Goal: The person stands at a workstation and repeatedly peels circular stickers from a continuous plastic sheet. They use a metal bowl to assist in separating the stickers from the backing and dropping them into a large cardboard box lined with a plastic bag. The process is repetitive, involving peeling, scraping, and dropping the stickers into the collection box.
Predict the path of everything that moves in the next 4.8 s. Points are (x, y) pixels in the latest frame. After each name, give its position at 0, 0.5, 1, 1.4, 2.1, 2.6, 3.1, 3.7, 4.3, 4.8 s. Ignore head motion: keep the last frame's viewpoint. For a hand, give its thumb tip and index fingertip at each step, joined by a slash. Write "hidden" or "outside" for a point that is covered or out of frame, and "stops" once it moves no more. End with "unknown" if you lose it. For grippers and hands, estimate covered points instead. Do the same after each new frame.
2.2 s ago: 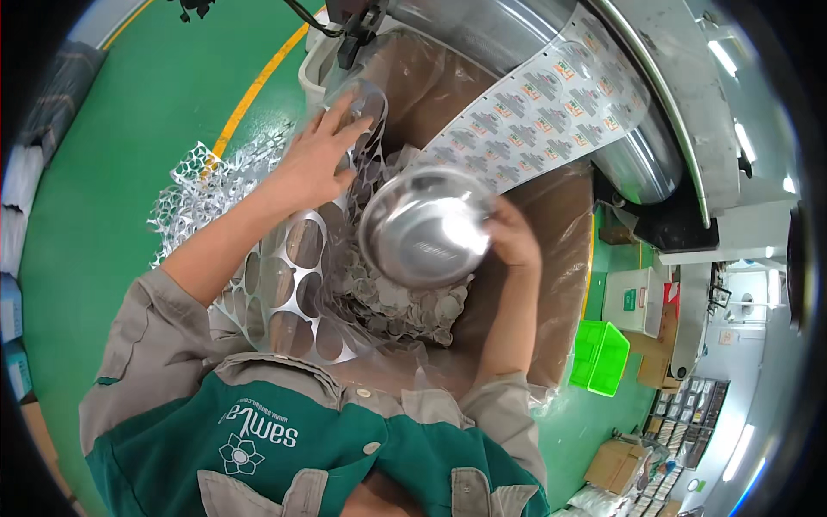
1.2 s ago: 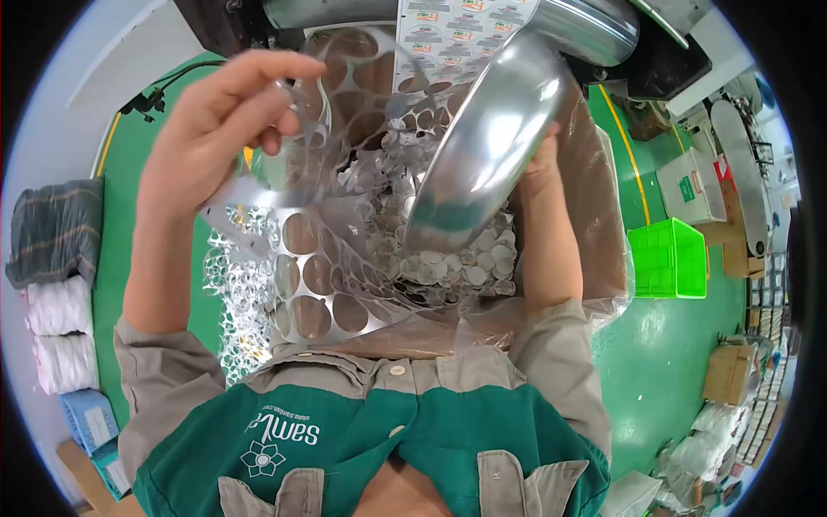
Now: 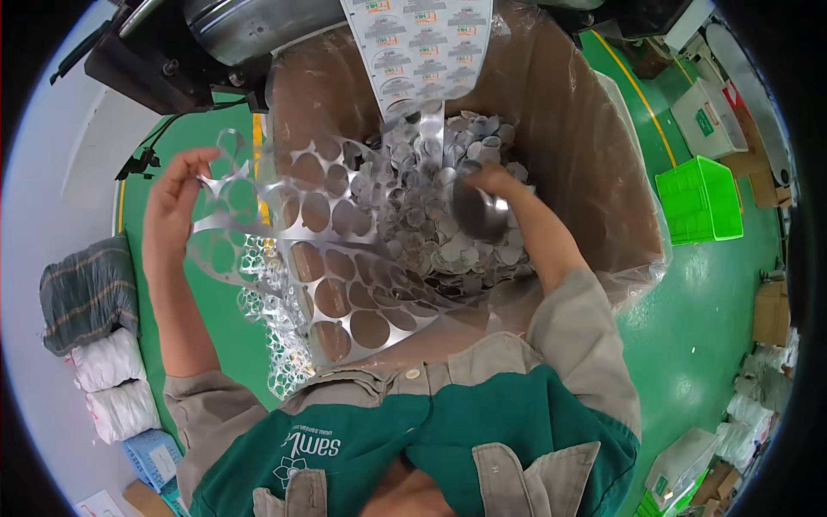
stainless steel bowl: (479, 207) (459, 93) (459, 181) (434, 192) (458, 54) (449, 176) (460, 210) (414, 113) (451, 161) (512, 194)
long die-cut sticker sheet: (317, 207) (345, 232) (340, 221) (253, 239) (351, 211) (356, 228) (278, 231) (353, 229) (366, 211) (283, 186)
left hand: (195, 187)/(211, 158) (312, 202)/(329, 190) (303, 197)/(322, 183) (55, 305)/(51, 274) (339, 218)/(332, 183) (326, 216)/(330, 199) (112, 215)/(116, 184) (341, 246)/(338, 206) (314, 212)/(332, 198) (144, 178)/(151, 145)
right hand: (465, 183)/(479, 167) (517, 72)/(480, 62) (449, 164)/(452, 138) (440, 168)/(452, 153) (528, 64)/(485, 56) (433, 171)/(441, 144) (456, 177)/(467, 167) (490, 71)/(449, 63) (449, 146)/(449, 128) (489, 201)/(494, 177)

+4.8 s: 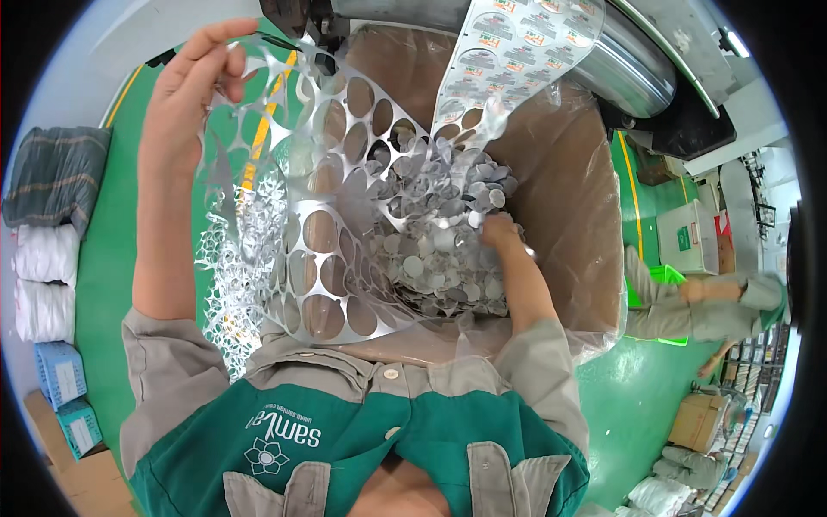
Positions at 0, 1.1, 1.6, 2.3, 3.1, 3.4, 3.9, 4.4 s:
stainless steel bowl: (498, 242) (457, 163) (474, 241) (491, 252) (474, 239) (490, 246) (472, 231) (471, 150)
long die-cut sticker sheet: (336, 142) (350, 190) (294, 162) (373, 193) (330, 188) (346, 188) (366, 189) (349, 197)
left hand: (225, 55)/(251, 28) (355, 133)/(362, 134) (50, 167)/(52, 147) (355, 221)/(383, 187) (85, 115)/(105, 58) (185, 115)/(192, 100) (360, 226)/(365, 190) (369, 170)/(380, 157)
right hand: (475, 239)/(487, 221) (513, 145)/(497, 125) (478, 239)/(483, 228) (482, 232)/(497, 218) (462, 219)/(474, 202) (480, 223)/(482, 207) (489, 212)/(496, 213) (540, 146)/(520, 121)

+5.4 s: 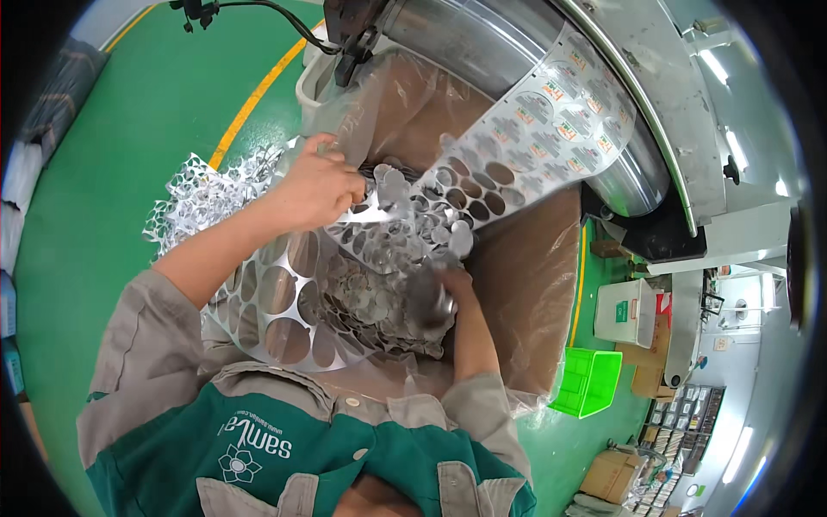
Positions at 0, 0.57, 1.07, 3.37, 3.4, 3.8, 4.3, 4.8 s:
stainless steel bowl: (430, 295) (535, 263) (427, 302) (426, 285) (432, 270) (383, 219) (414, 288) (420, 250)
long die-cut sticker sheet: (368, 207) (358, 174) (276, 155) (341, 230) (342, 230) (298, 150) (317, 220) (345, 203)
left hand: (344, 192)/(349, 200) (384, 113)/(416, 120) unknown
right hand: (433, 270)/(449, 268) (558, 235)/(542, 215) (427, 282)/(429, 269) (420, 269)/(430, 255) (425, 256)/(435, 241) (448, 219)/(431, 204) (406, 273)/(417, 268) (423, 239)/(430, 228)

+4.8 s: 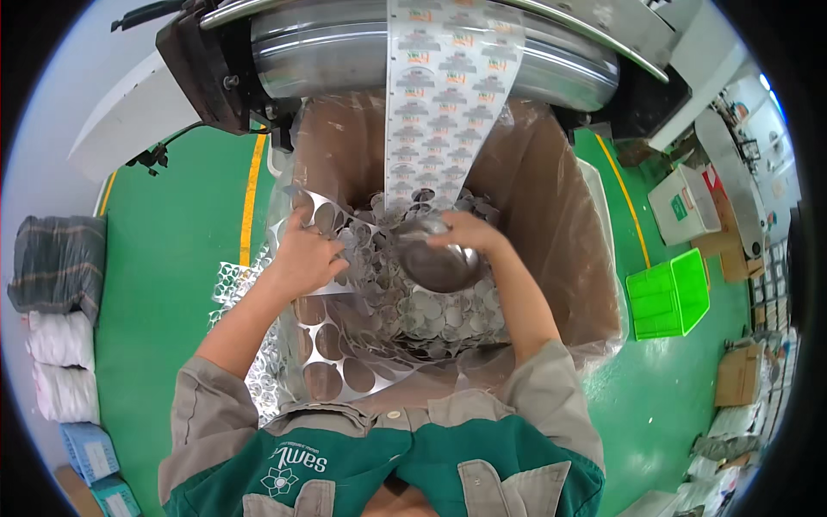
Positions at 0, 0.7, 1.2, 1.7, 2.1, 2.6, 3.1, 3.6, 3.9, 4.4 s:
stainless steel bowl: (438, 253) (489, 271) (489, 280) (493, 284) (474, 277) (472, 260) (456, 226) (479, 282) (482, 292) (468, 286)
long die-cut sticker sheet: (342, 246) (340, 266) (349, 278) (347, 267) (367, 270) (392, 287) (357, 243) (247, 293) (304, 299) (350, 296)
left hand: (345, 264)/(340, 247) (348, 256)/(346, 241) (349, 251)/(348, 239) (344, 252)/(341, 243) (355, 253)/(348, 249) (361, 255)/(349, 257) (330, 222)/(329, 217) (38, 254)/(39, 225) (120, 268)/(117, 248) (354, 288)/(343, 269)
right hand: (434, 242)/(439, 228) (478, 270)/(483, 257) (489, 283)/(495, 262) (482, 283)/(491, 261) (468, 267)/(481, 251) (495, 240)/(489, 246) (468, 203)/(472, 195) (463, 257)/(476, 241) (468, 283)/(475, 264) (450, 284)/(460, 270)

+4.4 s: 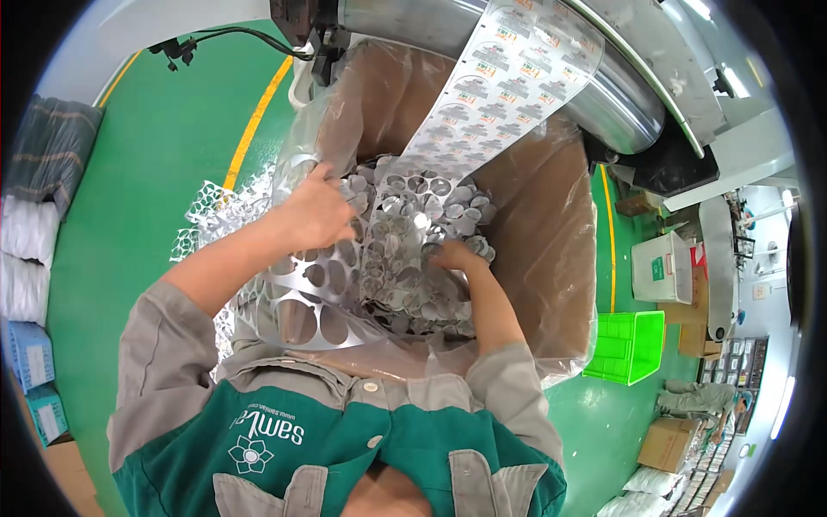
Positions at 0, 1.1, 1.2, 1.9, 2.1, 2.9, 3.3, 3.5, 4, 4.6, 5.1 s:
stainless steel bowl: (446, 271) (463, 211) (484, 197) (453, 281) (464, 263) (467, 179) (449, 274) (461, 213) (444, 248) (438, 272) (448, 180)
long die-cut sticker sheet: (339, 246) (345, 249) (346, 227) (315, 214) (323, 211) (329, 219) (333, 219) (328, 222) (291, 205) (336, 233) (337, 233)
left hand: (346, 239)/(340, 217) (351, 206)/(361, 200) (351, 174)/(367, 164) (267, 144)/(275, 96) (330, 187)/(311, 123) (332, 189)/(335, 142) (328, 200)/(331, 158) (328, 181)/(327, 174) (63, 118)/(87, 95) (335, 223)/(335, 203) (348, 227)/(331, 213)
right hand: (430, 264)/(442, 253) (494, 195)/(491, 181) (537, 178)/(507, 155) (446, 267)/(459, 262) (450, 248)/(459, 234) (533, 173)/(507, 152) (435, 259)/(449, 255) (454, 203)/(463, 188) (434, 240)/(448, 227) (427, 262)/(441, 255) (514, 184)/(496, 159)

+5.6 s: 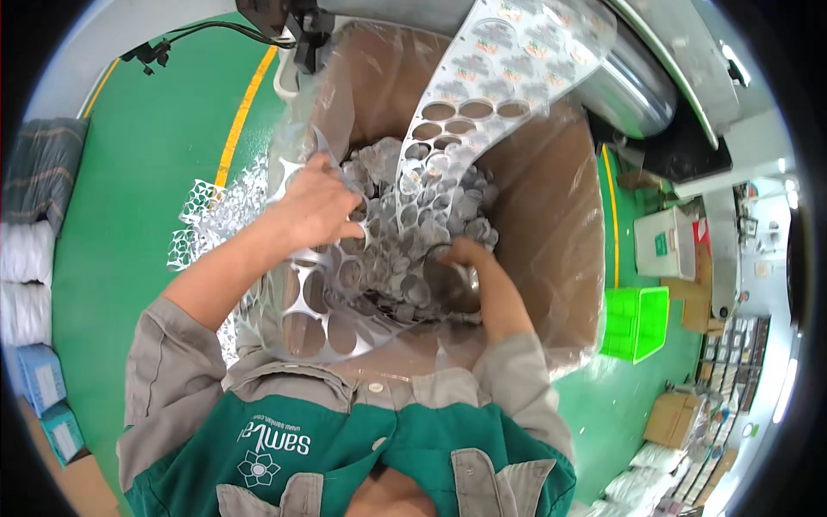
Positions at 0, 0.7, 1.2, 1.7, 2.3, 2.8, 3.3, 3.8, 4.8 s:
stainless steel bowl: (451, 278) (451, 250) (441, 224) (464, 238) (444, 150) (472, 256) (440, 181) (447, 264) (467, 259)
long die-cut sticker sheet: (355, 239) (289, 235) (338, 234) (341, 239) (351, 225) (262, 162) (331, 203) (330, 203) (300, 202)
left hand: (351, 231)/(342, 208) (79, 127)/(101, 94) (349, 225)/(353, 206) (358, 242)/(355, 216) (316, 180)/(344, 165) (55, 179)/(64, 153) (343, 174)/(343, 144) (336, 195)/(339, 169) (125, 117)/(128, 91)
right hand: (441, 263)/(454, 253) (435, 227)/(451, 217) (434, 208)/(450, 195) (477, 223)/(485, 228) (515, 149)/(495, 134) (462, 243)/(470, 232) (486, 172)/(476, 157) (450, 243)/(461, 241) (459, 246)/(475, 241)

